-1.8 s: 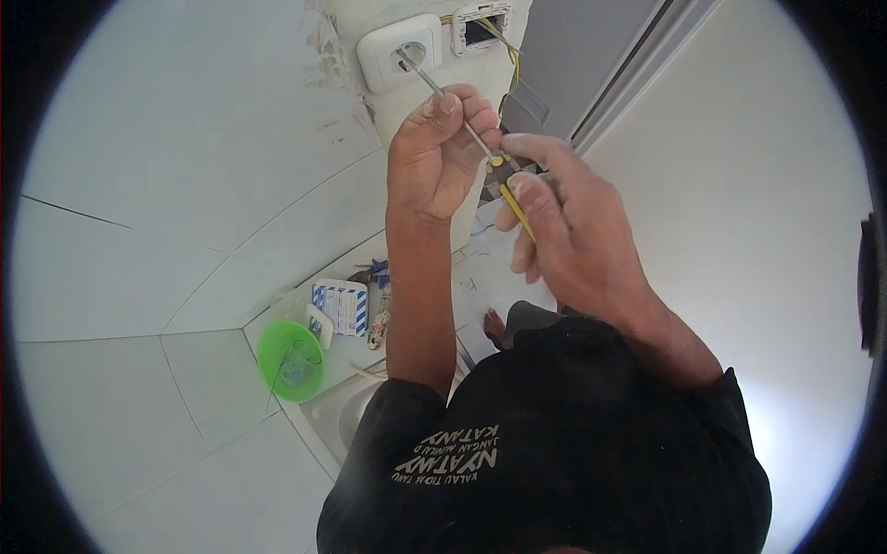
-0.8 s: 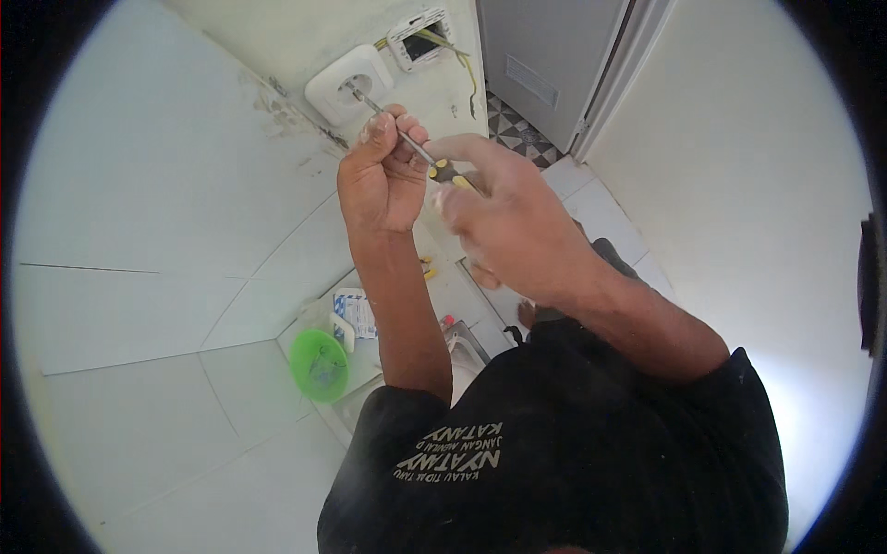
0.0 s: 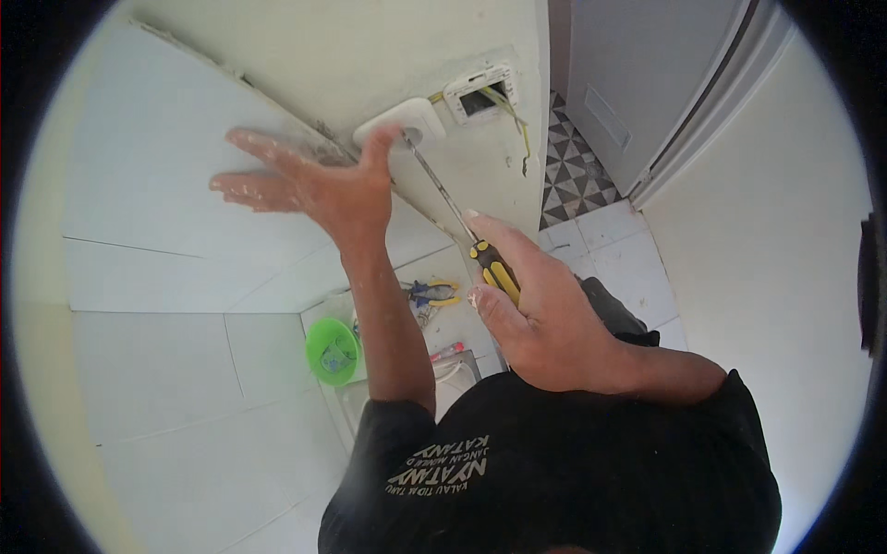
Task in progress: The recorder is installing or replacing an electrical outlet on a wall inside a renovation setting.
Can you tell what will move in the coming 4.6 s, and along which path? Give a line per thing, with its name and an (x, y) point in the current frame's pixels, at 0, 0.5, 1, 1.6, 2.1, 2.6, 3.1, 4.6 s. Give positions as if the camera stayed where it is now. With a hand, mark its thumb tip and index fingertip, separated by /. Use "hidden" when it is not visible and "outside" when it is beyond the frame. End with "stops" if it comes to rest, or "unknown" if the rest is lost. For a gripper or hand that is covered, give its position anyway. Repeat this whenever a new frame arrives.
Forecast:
yellow and black screwdriver: (471, 237) (464, 222) (458, 220) (461, 232) (452, 211) (518, 282) (682, 239) (641, 207)
white socket faceplate insert: (407, 133) (407, 133) (407, 133) (407, 133) (407, 133) (407, 133) (378, 137) (372, 153)
white socket cover frame: (401, 127) (401, 127) (401, 127) (401, 127) (401, 127) (401, 127) (379, 130) (373, 144)
left hand: (392, 126)/(228, 149) (383, 126)/(229, 161) (387, 124)/(243, 148) (396, 120)/(276, 123) (393, 106)/(258, 114) (374, 121)/(263, 137) (390, 139)/(332, 157) (374, 141)/(340, 163)
right hand: (483, 285)/(480, 210) (476, 269)/(475, 209) (470, 258)/(468, 204) (461, 271)/(453, 234) (452, 240)/(440, 196) (536, 322)/(513, 271) (690, 257)/(675, 232) (660, 226)/(641, 212)

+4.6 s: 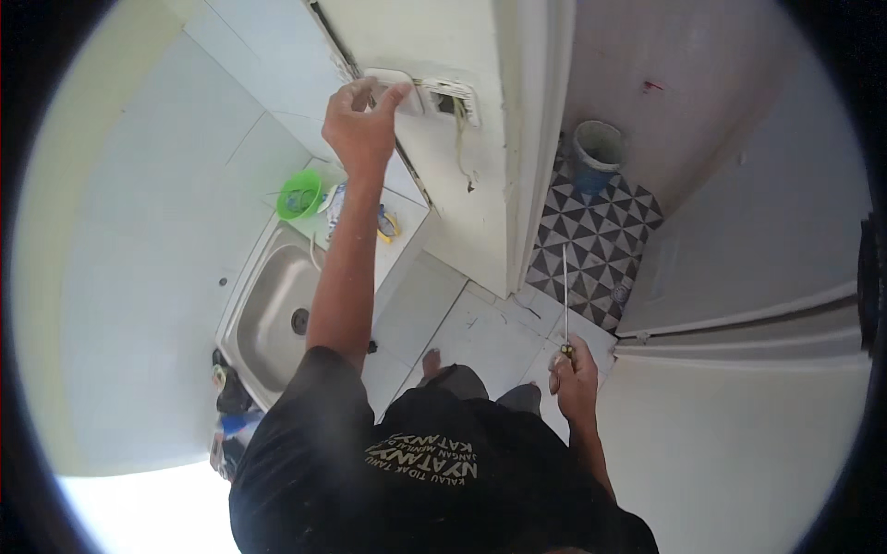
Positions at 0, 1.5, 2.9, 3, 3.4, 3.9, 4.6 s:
yellow and black screwdriver: (565, 330) (447, 79) (400, 199) (413, 197) (410, 194) (403, 184) (389, 170)
left hand: (400, 91)/(373, 87) (421, 94)/(317, 56) (431, 122)/(445, 127) (427, 114)/(446, 118) (432, 111)/(451, 114) (435, 104)/(450, 108) (432, 97)/(440, 101)
right hand: (560, 358)/(563, 334) (430, 89)/(447, 94) (385, 228)/(408, 203) (381, 222)/(404, 198) (372, 217)/(398, 195) (353, 219)/(378, 188) (332, 200)/(359, 171)

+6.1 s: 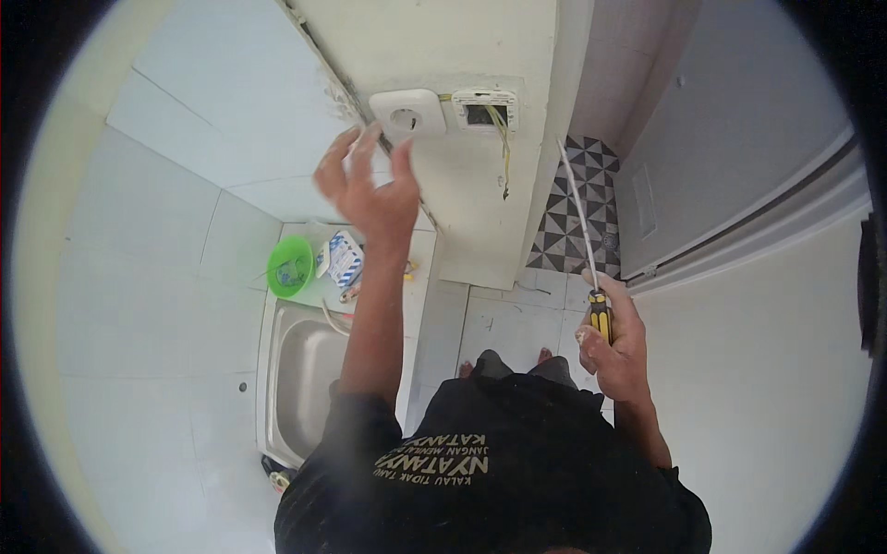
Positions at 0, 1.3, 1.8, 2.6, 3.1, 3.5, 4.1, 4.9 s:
yellow and black screwdriver: (593, 274) (448, 83) (451, 83) (547, 259) (548, 244) (546, 298) (536, 300) (552, 303)
white socket faceplate insert: (406, 118) (418, 115) (418, 113) (428, 112) (427, 108) (427, 108) (433, 102) (414, 134)
left hand: (401, 143)/(376, 125) (417, 104)/(326, 59) (410, 112)/(331, 63) (414, 110)/(333, 70) (431, 173)/(403, 157) (453, 131)/(427, 119) (462, 117)/(439, 110) (445, 141)/(430, 142)
right hand: (587, 327)/(588, 281) (437, 106)/(457, 97) (440, 106)/(461, 101) (444, 98)/(468, 94) (512, 252)/(521, 259) (519, 311)/(526, 317) (510, 317)/(519, 322) (523, 320)/(529, 322)

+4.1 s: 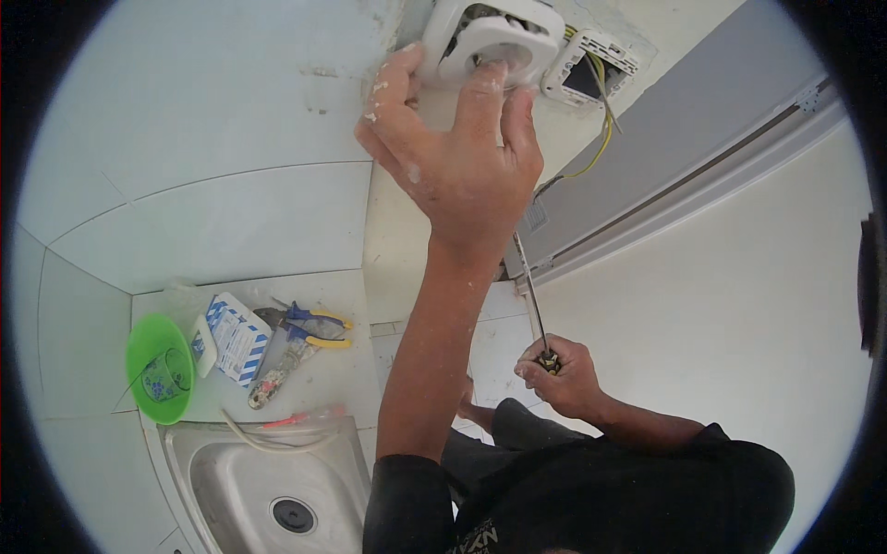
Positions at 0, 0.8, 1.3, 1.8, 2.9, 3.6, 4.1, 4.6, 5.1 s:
yellow and black screwdriver: (543, 338) (568, 338) (580, 327) (548, 75) (299, 358) (503, 327) (525, 271) (529, 275) (542, 280)
white socket faceplate insert: (500, 54) (472, 100) (465, 107) (463, 114) (215, 489) (320, 387) (484, 187) (488, 183) (456, 179)
white socket cover frame: (492, 35) (518, 74) (502, 81) (553, 63) (297, 401) (295, 416) (292, 432) stops
left hand: (514, 93)/(501, 71) (497, 125)/(489, 122) (493, 137)/(408, 96) (495, 134)/(400, 70) (229, 502)/(208, 463) (311, 376)/(307, 343) (482, 180)/(496, 160) (485, 171)/(496, 155) (456, 167)/(474, 150)
right hand: (519, 367)/(525, 368) (544, 367)/(545, 366) (565, 358)/(564, 353) (528, 100)/(552, 64) (301, 381)/(298, 354) (505, 372)/(500, 339) (533, 311)/(531, 271) (536, 316)/(533, 279) (575, 321)/(544, 284)

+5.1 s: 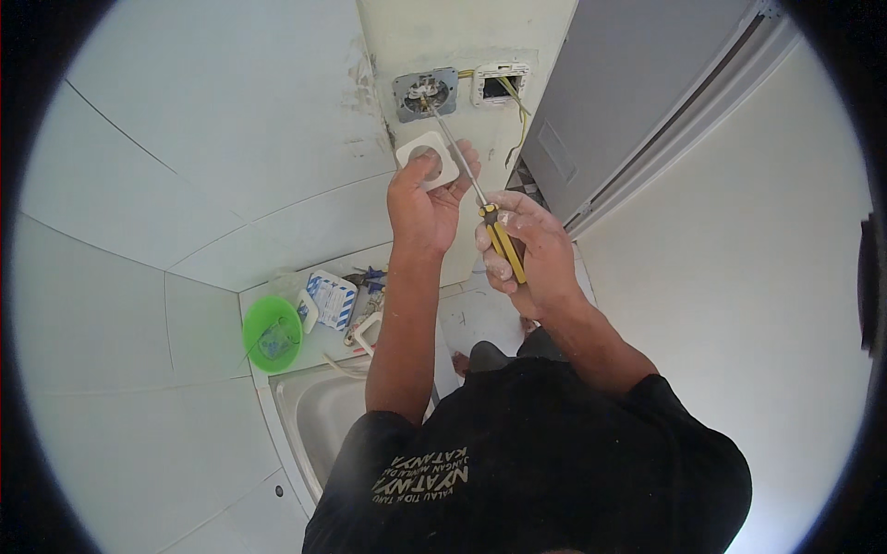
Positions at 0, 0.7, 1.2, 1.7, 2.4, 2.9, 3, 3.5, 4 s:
yellow and black screwdriver: (482, 198) (482, 199) (488, 193) (497, 188) (502, 186) (493, 189) (494, 189) (496, 188) (489, 193)
white socket faceplate insert: (427, 161) (434, 161) (443, 159) (447, 149) (456, 150) (451, 149) stops
left hand: (427, 155)/(438, 141) (436, 155)/(445, 144) (445, 159)/(452, 141) (454, 145)/(460, 132) (460, 144)/(466, 128) (457, 141)/(465, 127) stops
right hand: (508, 215)/(487, 200) (505, 214)/(486, 201) (496, 206)/(491, 177) (512, 233)/(529, 189) (520, 238)/(524, 199) (526, 235)/(515, 207) (519, 238)/(513, 209) (520, 232)/(521, 197) (524, 235)/(509, 207)

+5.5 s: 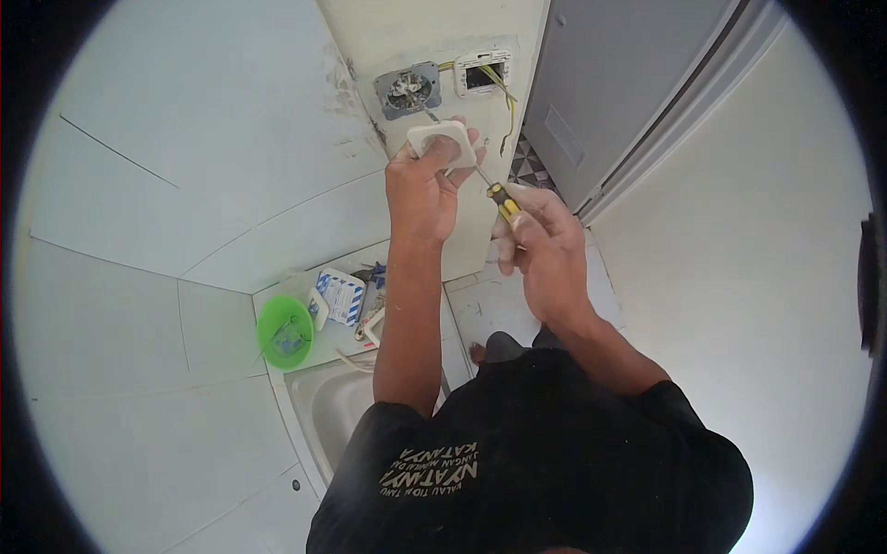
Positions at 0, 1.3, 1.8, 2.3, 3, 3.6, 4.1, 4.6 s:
yellow and black screwdriver: (489, 183) (506, 159) (503, 165) (506, 160) (506, 161) (495, 112) (455, 93) (457, 91)
white socket faceplate insert: (442, 145) (420, 128) (433, 128) stops
left hand: (446, 134)/(453, 123) (421, 127)/(409, 107) (437, 129)/(431, 112) (439, 130)/(435, 114) (436, 132)/(431, 114) (431, 127)/(409, 96) (436, 133)/(413, 95) (432, 125)/(416, 95)
right hand: (510, 226)/(503, 194) (539, 209)/(522, 176) (537, 215)/(520, 179) (540, 208)/(521, 174) (543, 210)/(522, 175) (536, 134)/(540, 108) (491, 122)/(518, 48) (506, 110)/(515, 50)

